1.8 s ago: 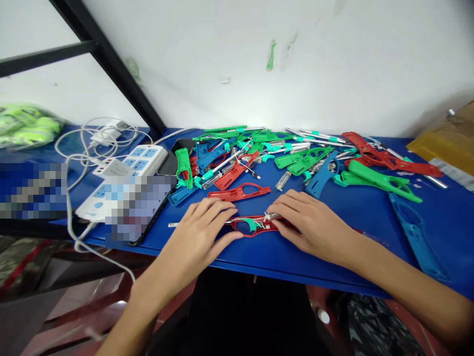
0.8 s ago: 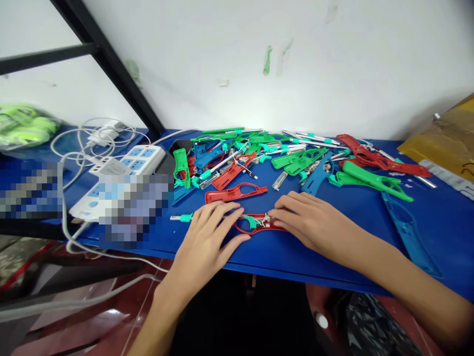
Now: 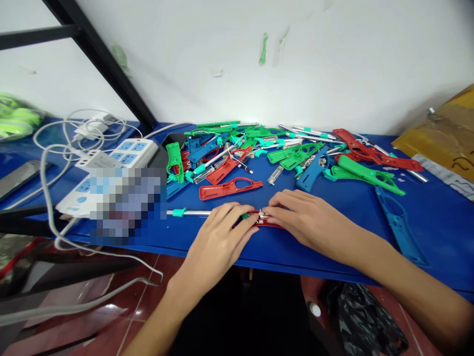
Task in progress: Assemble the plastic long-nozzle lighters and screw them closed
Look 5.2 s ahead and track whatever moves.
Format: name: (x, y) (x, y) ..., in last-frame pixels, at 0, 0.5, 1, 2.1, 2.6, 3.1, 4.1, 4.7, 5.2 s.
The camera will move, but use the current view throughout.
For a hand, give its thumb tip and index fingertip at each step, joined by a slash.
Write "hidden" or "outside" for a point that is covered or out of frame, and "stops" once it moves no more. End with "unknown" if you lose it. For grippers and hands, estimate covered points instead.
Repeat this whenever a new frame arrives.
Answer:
red long-nozzle lighter body: (256, 218) (254, 218) (254, 218) (242, 217) (244, 216) (243, 216) (235, 235) stops
red lighter shell half: (230, 188) (230, 188) (230, 188) (230, 188) (230, 188) (227, 190) (234, 332) (189, 178) (199, 152)
left hand: (255, 227)/(261, 216) (255, 227)/(260, 214) (255, 228)/(260, 216) (229, 235)/(230, 205) (219, 218)/(230, 216) (222, 218)/(226, 218) (205, 302)/(235, 317) (190, 188)/(188, 176) (200, 160)/(205, 153)
right hand: (273, 216)/(267, 217) (268, 218)/(262, 216) (268, 218)/(262, 216) (265, 228)/(265, 221) (263, 226)/(265, 224) (249, 203)/(247, 196) (253, 334)/(229, 266) (240, 208)/(224, 200) (233, 168)/(218, 152)

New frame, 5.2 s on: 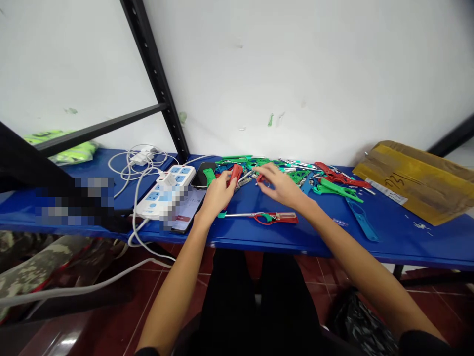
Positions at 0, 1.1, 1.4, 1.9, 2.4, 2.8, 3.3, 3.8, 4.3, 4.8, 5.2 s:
red long-nozzle lighter body: (265, 218) (265, 218) (265, 218) (265, 218) (265, 218) (279, 216) (268, 218) (266, 218) (266, 219) (266, 220) (269, 222)
red lighter shell half: (235, 174) (254, 186) (256, 185) (255, 193) stops
red lighter cover half: (335, 175) (334, 176) (343, 160) (271, 183) (274, 201) (300, 202) (279, 215) (275, 216) (274, 217) (273, 218) (278, 221)
red lighter shell half: (263, 179) (321, 206) stops
left hand: (236, 179)/(237, 175) (254, 184)/(254, 184) (260, 180)/(261, 179) (270, 197)/(276, 189) (283, 207)/(283, 192) (288, 205)/(282, 203) (264, 225)/(263, 206) (263, 223)/(258, 212) (264, 224)/(261, 210) (264, 225)/(262, 216) (267, 227)/(266, 219)
right hand: (260, 183)/(251, 174) (334, 179)/(337, 177) (337, 160)/(339, 163) (289, 218)/(293, 196) (298, 222)/(298, 197) (302, 213)/(298, 200) (289, 219)/(283, 209) (282, 220)/(276, 211) (282, 222)/(275, 213) (281, 222)/(272, 213) (281, 227)/(276, 216)

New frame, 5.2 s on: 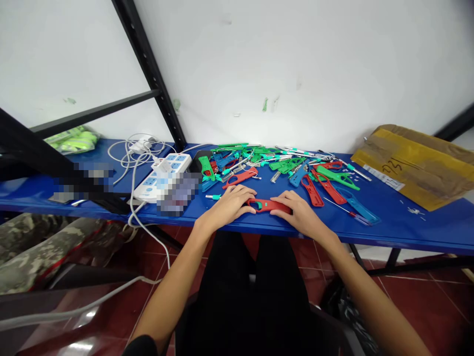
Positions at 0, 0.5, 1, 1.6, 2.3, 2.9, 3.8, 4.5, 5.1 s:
red long-nozzle lighter body: (261, 207) (269, 209) (262, 216) (262, 219) (257, 217) (256, 218) (258, 223) (269, 230) (270, 237)
red lighter cover half: (268, 205) (276, 214) (269, 222) (269, 226) (263, 224) (262, 227) (264, 233) (273, 236) (274, 247)
left hand: (258, 211)/(258, 204) (255, 210)/(232, 173) (256, 203)/(262, 193) (255, 214)/(264, 213) (238, 203)/(247, 203) (245, 201)/(250, 203) (256, 204)/(253, 208) (276, 222)/(273, 228) (244, 199)/(255, 192)
right hand: (272, 210)/(268, 200) (281, 216)/(277, 226) (275, 232)/(267, 229) (278, 239)/(270, 226) (279, 242)/(264, 228) (280, 242)/(268, 226) (263, 246)/(263, 237) (281, 246)/(270, 250) (272, 243)/(267, 260)

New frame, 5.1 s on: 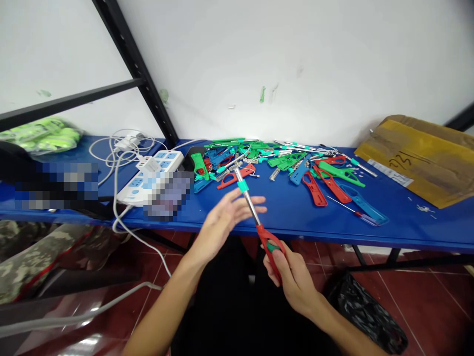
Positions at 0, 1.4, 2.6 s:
red long-nozzle lighter body: (270, 244) (279, 241) (254, 225)
red lighter cover half: (273, 253) (284, 246) (258, 231)
left hand: (238, 204)/(251, 194) (272, 222)/(283, 232) (241, 213)/(261, 208)
right hand: (271, 250)/(267, 267) (279, 248)/(271, 245) (261, 242)/(260, 230)

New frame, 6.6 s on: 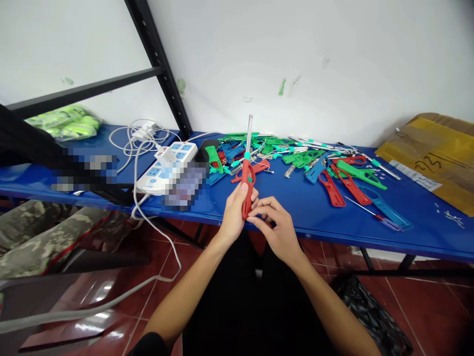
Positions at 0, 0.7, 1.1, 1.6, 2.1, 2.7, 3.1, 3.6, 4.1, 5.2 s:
red long-nozzle lighter body: (247, 178) (247, 178) (240, 180) (237, 169) stops
red lighter cover half: (247, 191) (246, 193) (239, 192) (237, 180) stops
small screwdriver: (375, 216) (375, 216) (376, 217) (311, 202) (266, 200) stops
left hand: (250, 180)/(254, 198) (246, 180)/(251, 200) (240, 180)/(243, 189) (242, 173)/(241, 180) (240, 169)/(238, 178) (241, 169)/(239, 177) (242, 169)/(240, 178) (241, 169)/(240, 180) (241, 170)/(240, 179) (234, 165)/(244, 178)
right hand: (249, 216)/(248, 218) (247, 219)/(255, 201) (378, 218)/(384, 218) (320, 206)/(315, 201) (268, 201)/(266, 200) (266, 203)/(262, 198) (266, 203)/(269, 204) (268, 200)/(268, 206) (263, 206)/(267, 206) (265, 208)/(270, 201)

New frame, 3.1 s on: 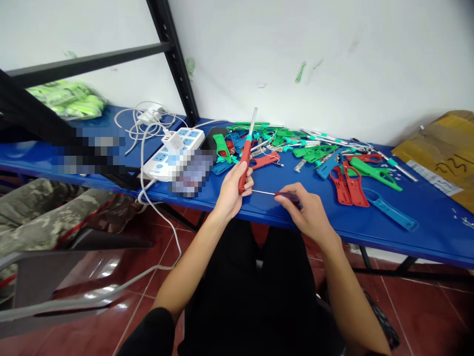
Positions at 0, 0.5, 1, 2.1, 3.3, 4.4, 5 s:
left hand: (254, 159)/(250, 168) (253, 159)/(250, 171) (252, 160)/(250, 170) (246, 154)/(254, 168) stops
right hand: (276, 196)/(278, 198) (278, 193)/(277, 199) (272, 199)/(275, 199) (275, 201)/(280, 195) (276, 202)/(277, 200) (274, 201)/(279, 208) (275, 204)/(275, 201)

